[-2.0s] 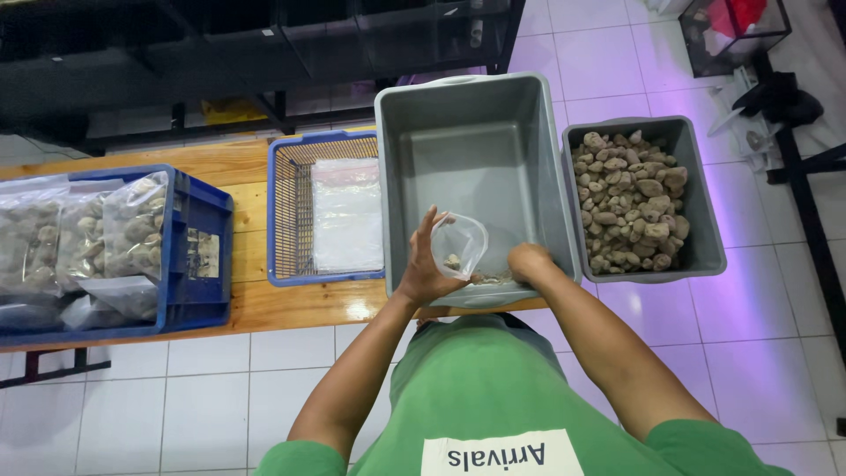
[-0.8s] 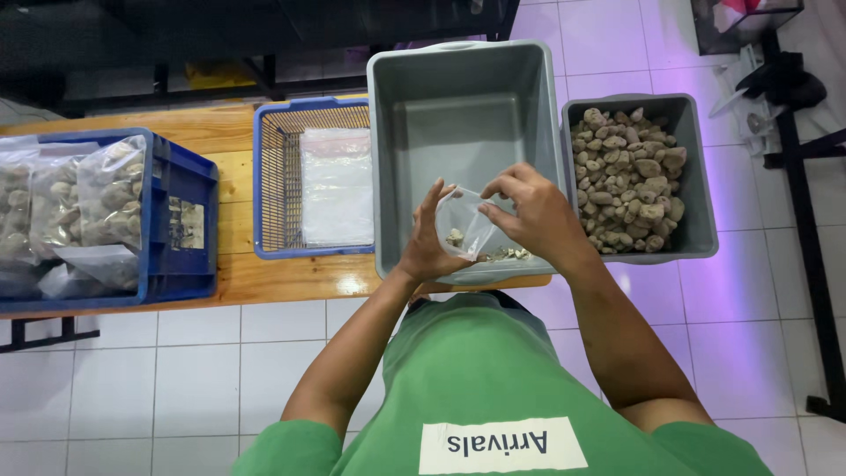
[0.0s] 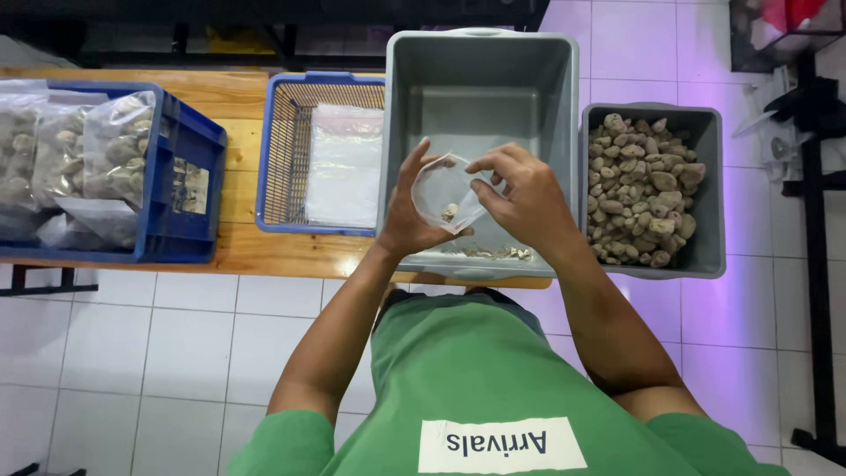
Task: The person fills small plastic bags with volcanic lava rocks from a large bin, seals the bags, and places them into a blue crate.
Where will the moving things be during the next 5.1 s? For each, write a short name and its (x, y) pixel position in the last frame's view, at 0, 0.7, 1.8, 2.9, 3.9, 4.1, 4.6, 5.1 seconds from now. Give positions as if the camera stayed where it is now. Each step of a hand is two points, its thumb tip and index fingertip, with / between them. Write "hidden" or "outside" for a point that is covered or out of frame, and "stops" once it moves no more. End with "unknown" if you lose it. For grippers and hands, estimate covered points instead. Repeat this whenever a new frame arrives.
small clear plastic bag: (449, 194) (323, 167) (300, 185) (325, 213) (277, 223) stops
left hand: (476, 234)/(425, 138) (285, 204)/(222, 104) (254, 200)/(195, 165) (240, 220)/(215, 170) (489, 202)/(475, 168) (485, 185)/(476, 154) (583, 186)/(575, 155) (768, 178)/(741, 150)
right hand: (477, 183)/(470, 171) (287, 149)/(264, 144) (230, 160)/(212, 145) (335, 159)/(328, 156) (506, 202)/(490, 169) (511, 215)/(495, 178) (616, 185)/(592, 154) (832, 167)/(781, 141)

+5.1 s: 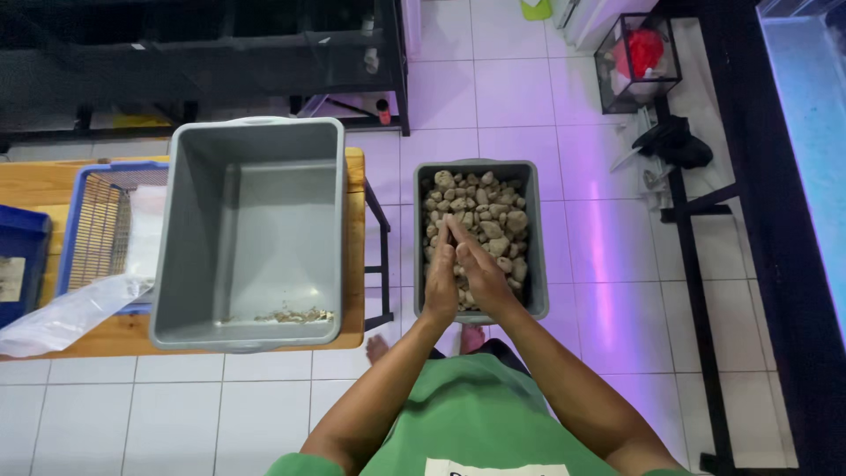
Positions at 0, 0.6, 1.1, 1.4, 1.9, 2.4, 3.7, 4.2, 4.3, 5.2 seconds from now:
gray bin full of lava rocks: (480, 241) (480, 241) (480, 239) (480, 243) (481, 245) (492, 253) (393, 237) (268, 233) (255, 231) (227, 223)
left hand: (450, 247)/(444, 219) (457, 244)/(443, 226) (433, 242)/(415, 228) (416, 234)/(411, 236) (422, 234)/(415, 242) (417, 239)/(410, 249) (271, 216)/(270, 231) (134, 222)/(141, 227) (120, 225)/(128, 230) (102, 213)/(111, 218)
right hand: (460, 241)/(453, 214) (513, 231)/(526, 224) (531, 235)/(545, 234) (538, 230)/(540, 240) (529, 238)/(537, 246) (552, 245)/(559, 253) (492, 233)/(500, 242) (368, 228)/(377, 232) (354, 224)/(363, 226) (319, 217)/(326, 218)

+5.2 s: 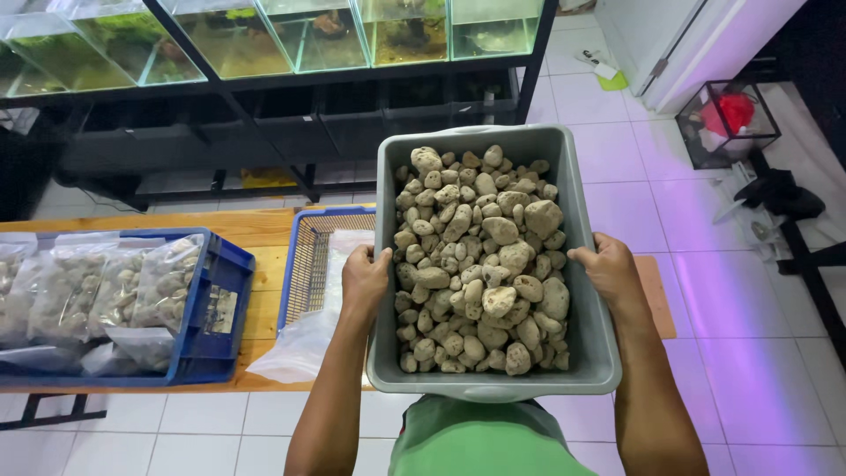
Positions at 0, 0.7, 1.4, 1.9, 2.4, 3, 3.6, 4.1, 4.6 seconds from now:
small clear plastic bag: (297, 350) (297, 350) (297, 350) (297, 350) (333, 358) (337, 354) (344, 346) (346, 326) (343, 311)
gray bin full of lava rocks: (486, 262) (479, 278) (477, 275) stops
left hand: (389, 252)/(386, 257) (398, 273)/(391, 273) (402, 272)/(381, 273) (374, 273)/(361, 259) (284, 334)/(289, 312) (271, 394)/(287, 358) (297, 347)/(295, 342) (295, 331)/(296, 323) (297, 307)/(300, 300)
right hand: (575, 256)/(579, 257) (553, 271)/(559, 276) (544, 253)/(569, 263) (425, 272)/(434, 258) (299, 335)/(310, 315) (289, 374)/(299, 350) (293, 356)/(306, 336) (311, 334)/(311, 323) (307, 313)/(303, 308)

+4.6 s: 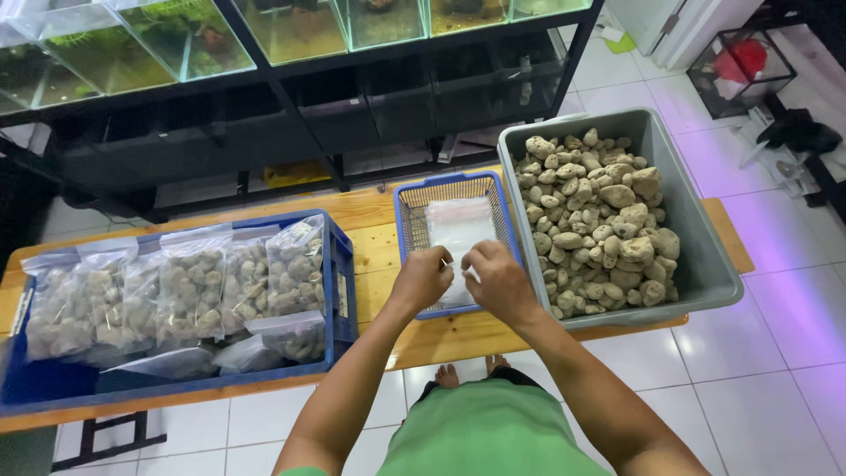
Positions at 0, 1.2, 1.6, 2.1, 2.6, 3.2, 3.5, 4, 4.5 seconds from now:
small clear plastic bag: (457, 280) (593, 242) (581, 253) (573, 261) stops
left hand: (449, 272)/(448, 265) (665, 288)/(593, 182) (649, 288)/(585, 195) (635, 280)/(588, 207) (634, 290)/(586, 209) (636, 295)/(591, 215) (641, 295)/(594, 213) (640, 297)/(589, 214) (643, 291)/(589, 209)
right hand: (467, 274)/(466, 269) (654, 232)/(647, 242) (656, 266)/(642, 268) (627, 257)/(607, 239) (650, 260)/(649, 247) (632, 252)/(626, 244) (630, 257)/(619, 247) (654, 234)/(653, 212) (612, 259)/(616, 249)

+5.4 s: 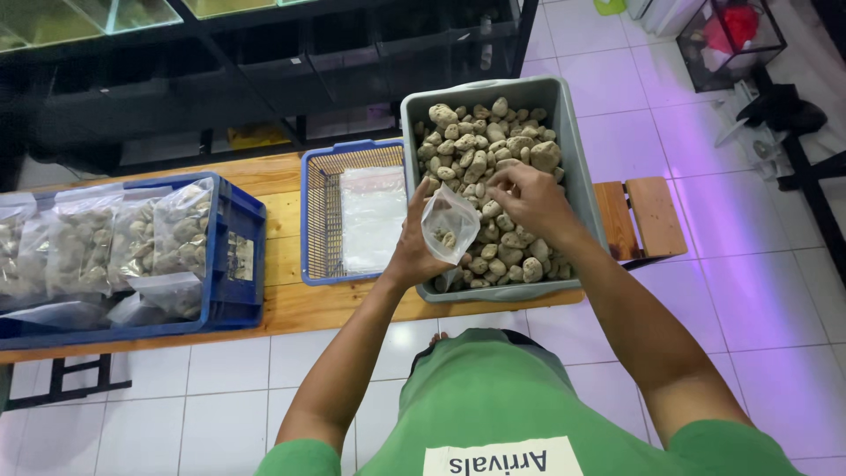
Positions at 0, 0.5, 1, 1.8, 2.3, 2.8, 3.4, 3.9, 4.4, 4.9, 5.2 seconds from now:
right hand: (491, 188)/(490, 182) (495, 214)/(500, 204) (476, 194)/(477, 184) (470, 188)/(469, 168) (452, 222)/(453, 211) (475, 185)/(468, 150) (508, 245)/(505, 232) (473, 215)/(478, 180) (521, 228)/(526, 219) (509, 195)/(513, 192) (490, 189)/(490, 183)

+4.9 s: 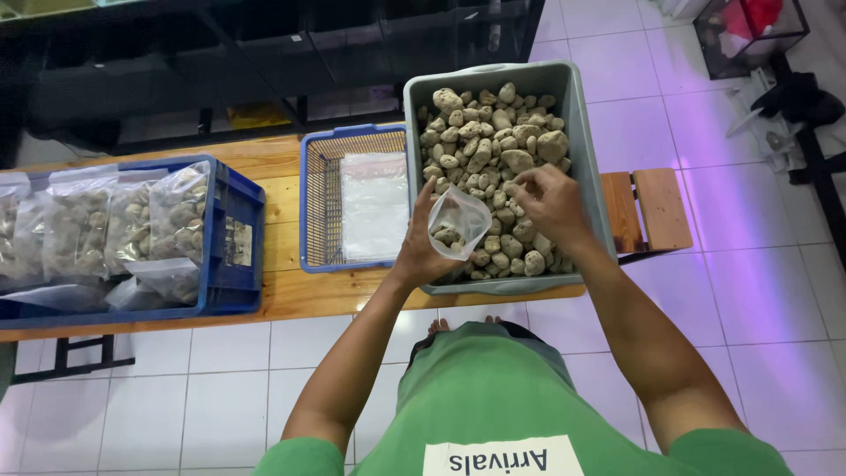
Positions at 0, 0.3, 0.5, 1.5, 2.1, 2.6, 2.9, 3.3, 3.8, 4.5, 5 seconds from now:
right hand: (512, 185)/(516, 182) (492, 179)/(492, 173) (496, 204)/(499, 193) (489, 194)/(486, 185) (488, 173)/(484, 163) (504, 184)/(499, 177) (514, 210)/(512, 198) (489, 189)/(480, 176) (485, 191)/(486, 184) (472, 192)/(472, 178) (522, 232)/(523, 220)

